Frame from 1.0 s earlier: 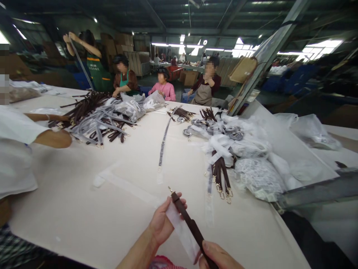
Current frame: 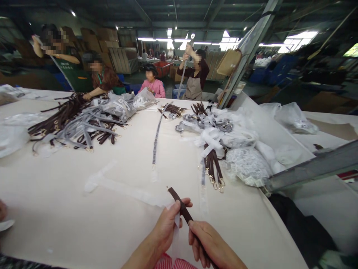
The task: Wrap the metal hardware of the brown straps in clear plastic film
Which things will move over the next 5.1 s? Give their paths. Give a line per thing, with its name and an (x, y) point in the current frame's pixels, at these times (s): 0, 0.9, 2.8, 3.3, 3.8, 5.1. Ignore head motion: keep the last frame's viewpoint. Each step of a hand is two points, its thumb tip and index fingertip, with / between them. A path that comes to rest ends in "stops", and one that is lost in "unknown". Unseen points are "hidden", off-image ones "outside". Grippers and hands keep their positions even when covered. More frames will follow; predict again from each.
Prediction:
brown strap with gold clasp: (188, 218) (185, 220) hidden (189, 219) (189, 225) (216, 232)
clear plastic film sleeve: (177, 226) (175, 226) (151, 195) (167, 237) (167, 219) (196, 226)
left hand: (182, 201)/(189, 202) (180, 210)/(194, 210) (159, 181)/(161, 185) (179, 210)/(187, 215) (176, 200)/(179, 207) (203, 222)/(203, 228)
right hand: (188, 220)/(189, 242) (186, 218)/(183, 233) unknown

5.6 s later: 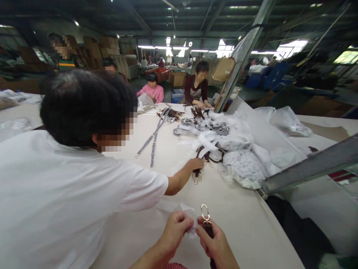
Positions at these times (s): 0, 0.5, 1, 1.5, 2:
right hand: (195, 223)/(196, 223) (196, 221)/(200, 217) (194, 220)/(197, 214) (195, 217)/(196, 209) (195, 224)/(190, 214)

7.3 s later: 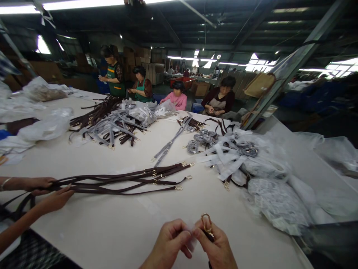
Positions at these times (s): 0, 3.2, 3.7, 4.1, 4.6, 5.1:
brown strap with gold clasp: (209, 235) hidden hidden hidden (226, 257) outside
clear plastic film sleeve: (191, 239) (200, 245) (197, 244) (197, 243) (200, 250) (204, 254)
left hand: (194, 235)/(190, 241) (196, 238)/(190, 250) (195, 237)/(190, 248) (194, 236)/(193, 244) outside/(203, 254) outside/(221, 266)

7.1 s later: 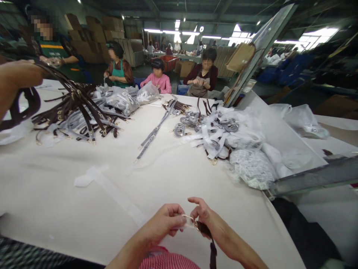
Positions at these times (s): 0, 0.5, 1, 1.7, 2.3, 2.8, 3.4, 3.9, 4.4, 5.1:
brown strap with gold clasp: (207, 234) (208, 230) (205, 234) (228, 228) (180, 226) (194, 240) (211, 197) (213, 181) (237, 160) (240, 160)
clear plastic film sleeve: (186, 224) (181, 225) (183, 231) (183, 234) (156, 232) (147, 251) (168, 215) (173, 208) (203, 184) (206, 189)
left hand: (187, 224)/(183, 222) (184, 218)/(187, 228) (187, 226)/(195, 226) (185, 235)/(188, 233) (161, 246)/(159, 262) (149, 268)/(152, 259) (175, 211)/(186, 219) (184, 191)/(204, 195) (221, 171)/(229, 181) (220, 195)/(225, 192)
right hand: (200, 206)/(189, 203) (201, 229)/(204, 237) (197, 232)/(199, 240) (207, 223)/(214, 226) (174, 223)/(171, 228) (210, 243)/(216, 252) (231, 195)/(245, 201) (235, 176)/(247, 181) (251, 167)/(253, 169) (248, 165)/(241, 162)

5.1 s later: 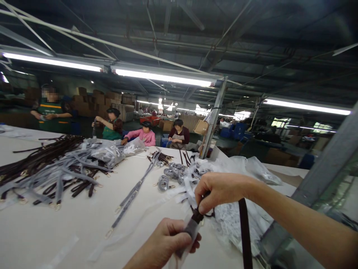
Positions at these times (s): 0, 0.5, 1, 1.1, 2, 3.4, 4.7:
brown strap with gold clasp: (201, 211) (200, 208) (199, 213) (200, 214) (203, 247) (203, 246) hidden
clear plastic film sleeve: (186, 241) (186, 237) (185, 240) (186, 241) (166, 263) (189, 257) (187, 231)
left hand: (193, 243)/(199, 243) (196, 229)/(195, 238) (192, 221)/(201, 244) (194, 225)/(200, 247) (172, 268)/(172, 268) (193, 239)/(193, 250) outside
right hand: (202, 213)/(202, 213) (202, 212)/(201, 210) (202, 213)/(205, 215) (203, 214)/(206, 216) (210, 244)/(211, 256) (212, 249)/(197, 243) unknown

